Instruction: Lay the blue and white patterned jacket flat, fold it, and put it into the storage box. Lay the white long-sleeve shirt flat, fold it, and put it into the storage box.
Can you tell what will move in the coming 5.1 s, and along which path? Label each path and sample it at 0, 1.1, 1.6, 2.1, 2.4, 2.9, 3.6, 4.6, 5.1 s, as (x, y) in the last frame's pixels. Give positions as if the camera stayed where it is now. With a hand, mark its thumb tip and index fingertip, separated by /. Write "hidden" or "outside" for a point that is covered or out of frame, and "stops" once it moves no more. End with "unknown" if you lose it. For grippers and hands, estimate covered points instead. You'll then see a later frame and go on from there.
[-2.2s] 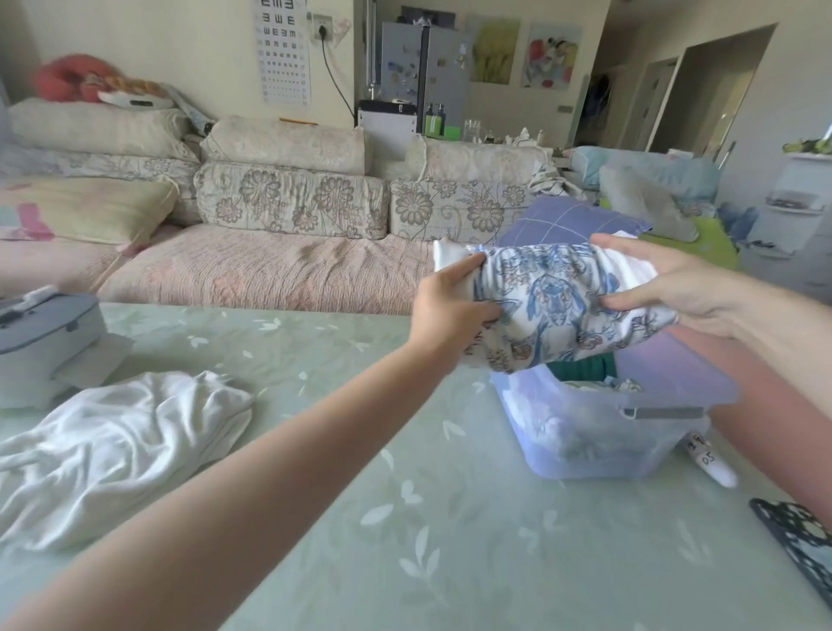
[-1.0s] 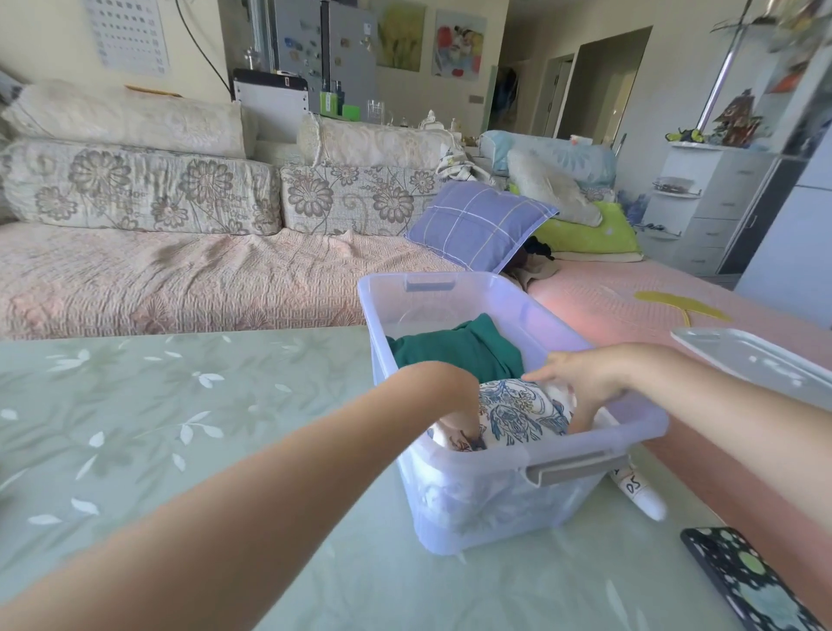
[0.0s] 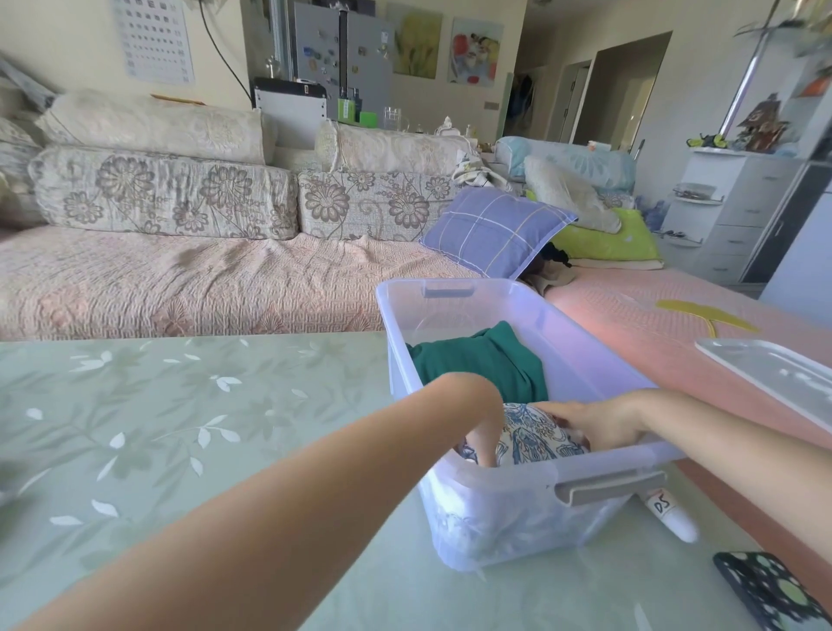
blue and white patterned jacket: (526, 436) (514, 422) stops
left hand: (493, 457)/(467, 440) (433, 322)/(431, 304) outside outside outside outside outside outside outside
right hand: (582, 472)/(529, 402) (511, 415)/(493, 339) (103, 515)/(144, 418) outside outside (203, 515)/(220, 477) (156, 533)/(125, 572) (165, 624)/(195, 495) outside/(78, 555)

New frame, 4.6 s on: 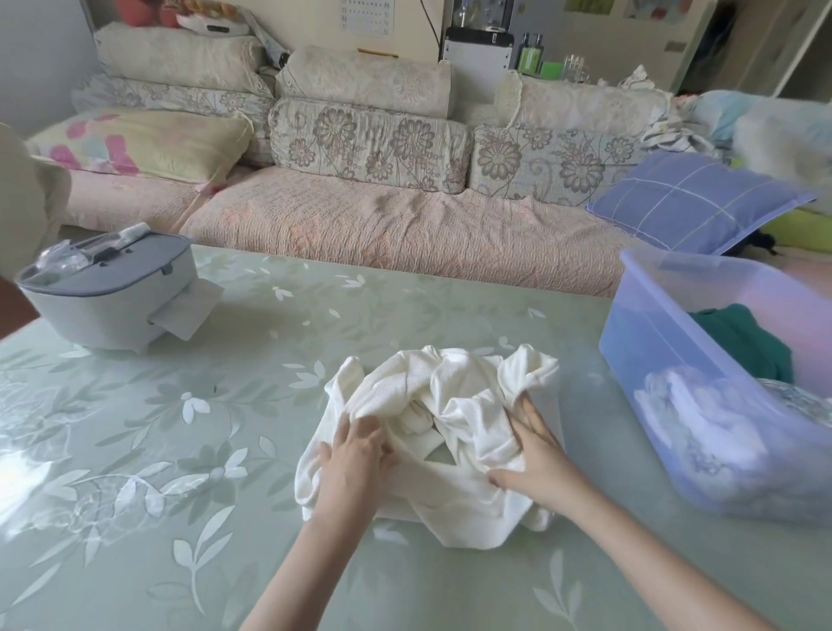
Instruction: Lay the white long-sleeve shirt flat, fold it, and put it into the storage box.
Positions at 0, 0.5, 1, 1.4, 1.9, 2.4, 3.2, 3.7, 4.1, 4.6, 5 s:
white long-sleeve hooded shirt: (435, 442) (395, 442) (403, 420) (400, 417) (406, 421) (412, 420) (431, 413) (448, 445) (454, 447) (450, 451) (456, 473)
left hand: (391, 446)/(390, 452) (375, 429)/(342, 376) (335, 418)/(352, 389) (373, 410)/(376, 383) (375, 404)/(381, 376) (410, 427)/(411, 415) (402, 409)/(413, 393) (425, 429)/(422, 401) (436, 444)/(443, 412) (398, 432)/(405, 430) (405, 467)/(413, 457)
right hand: (482, 473)/(492, 394) (441, 464)/(430, 413) (536, 396)/(525, 366) (463, 429)/(465, 402) (481, 359)/(478, 328) (485, 472)/(479, 459) (446, 504)/(434, 468) (578, 533)/(586, 537) (461, 555)/(459, 517) (539, 495)/(548, 496) (552, 488)/(544, 495)

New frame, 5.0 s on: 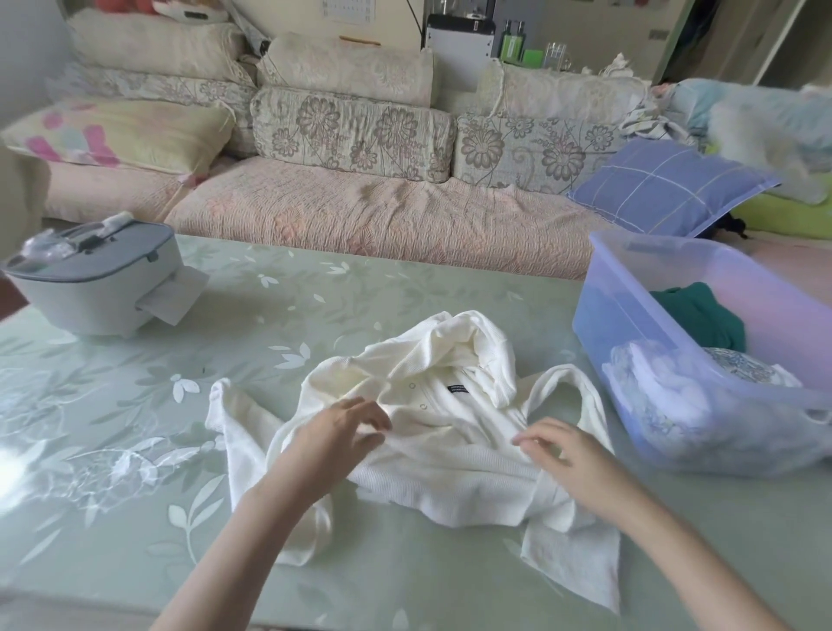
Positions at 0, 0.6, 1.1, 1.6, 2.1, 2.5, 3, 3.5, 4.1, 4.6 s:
white long-sleeve hooded shirt: (429, 436) (416, 437) (403, 471) (405, 449) (388, 411) (382, 425) (363, 431) (352, 432) (356, 426) (360, 446)
left hand: (383, 433)/(391, 425) (285, 467)/(338, 408) (286, 415)/(318, 378) (347, 463)/(314, 388) (307, 482)/(308, 402) (289, 457)/(287, 399) (235, 439)/(246, 427) (250, 462)/(226, 439) (162, 416)/(177, 400) (304, 435)/(304, 393)
right hand: (518, 448)/(511, 455) (428, 510)/(401, 517) (400, 439)/(379, 434) (331, 391)/(329, 351) (318, 337)/(352, 303) (304, 388)/(309, 354) (271, 378)/(274, 374) (260, 332)/(254, 340) (237, 486)/(234, 419) (360, 413)/(378, 369)

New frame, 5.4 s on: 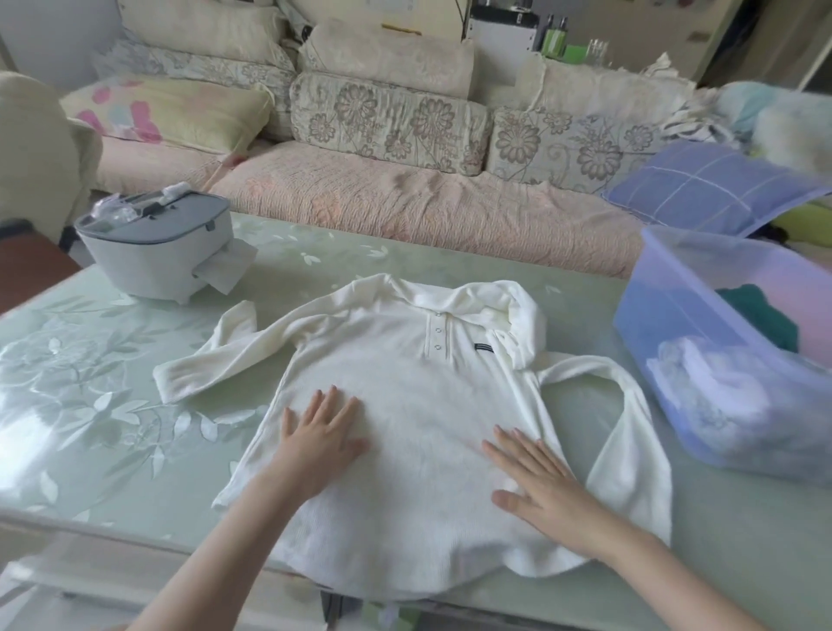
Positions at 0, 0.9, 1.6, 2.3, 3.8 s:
white long-sleeve hooded shirt: (422, 429) (419, 445) (431, 451) (428, 454) (428, 435)
left hand: (373, 435)/(359, 392) (254, 508)/(277, 472) (204, 526)/(257, 517) (353, 610)/(370, 567) (452, 405)/(453, 368)
right hand: (491, 492)/(481, 436) (582, 564)/(561, 504) (630, 558)/(590, 547) (517, 626)/(516, 599) (521, 358)/(548, 343)

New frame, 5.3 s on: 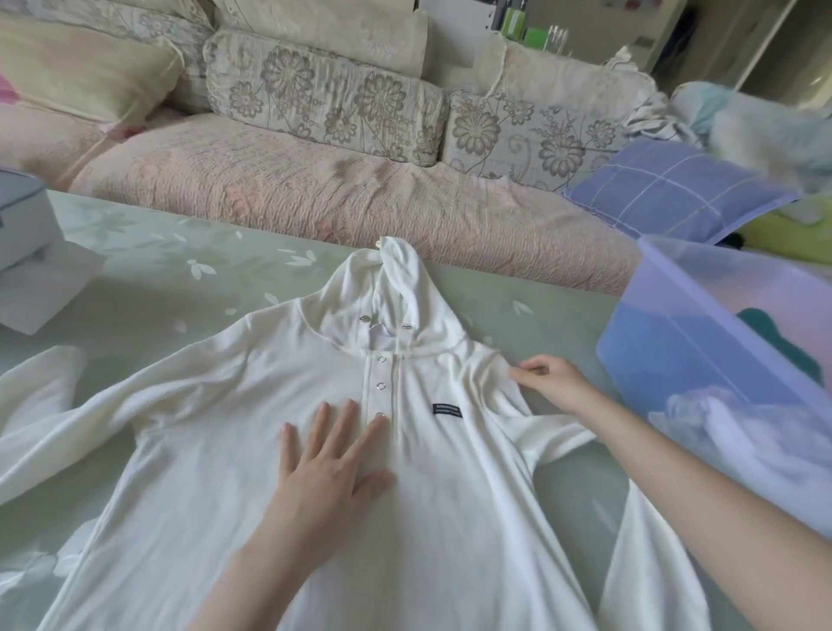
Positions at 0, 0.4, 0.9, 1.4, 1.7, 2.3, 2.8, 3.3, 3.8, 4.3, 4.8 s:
white long-sleeve hooded shirt: (351, 488) (359, 489) (352, 498) (342, 524) (347, 542) (356, 547) (343, 519) (351, 516) (359, 532) (380, 590) (394, 602)
left hand: (391, 466)/(382, 413) (389, 480)/(379, 402) (411, 463)/(381, 404) (605, 578)/(551, 501) (585, 576)/(540, 470) (562, 514)/(577, 511) (641, 573)/(608, 513) (575, 554)/(523, 498) outside/(699, 624) outside outside
right hand: (504, 375)/(514, 375) (524, 366)/(537, 368) (581, 421)/(605, 443) (696, 611)/(654, 541) outside/(720, 621) (720, 572)/(688, 553) (629, 420)/(614, 396) (598, 498)/(580, 434) (791, 611)/(768, 593) outside outside

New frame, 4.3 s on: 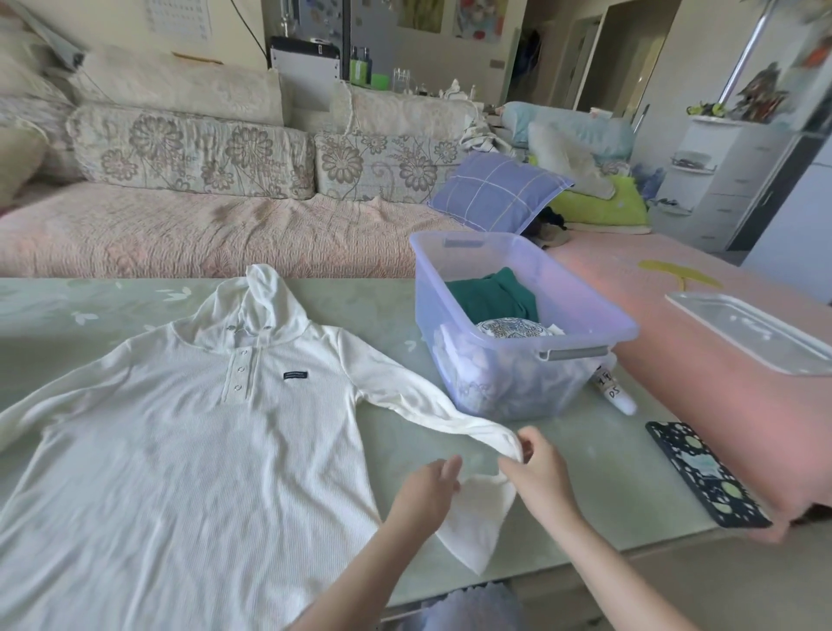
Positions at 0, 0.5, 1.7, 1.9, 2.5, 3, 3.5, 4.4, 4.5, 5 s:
white long-sleeve hooded shirt: (208, 462) (213, 462) (222, 460) (222, 457) (217, 455) (217, 462) (193, 463) (126, 460) (122, 460) (118, 456)
left hand: (458, 454)/(463, 476) (504, 473)/(512, 470) (439, 436)/(432, 423) (418, 423)/(401, 393) (392, 415)/(381, 393) (327, 455)/(316, 460) (11, 475)/(14, 447) outside outside outside
right hand: (504, 465)/(508, 458) (515, 447)/(510, 449) (470, 434)/(464, 413) (437, 416)/(432, 394) (390, 395)/(406, 409) (338, 412)/(351, 380) (151, 432)/(150, 408) outside outside outside

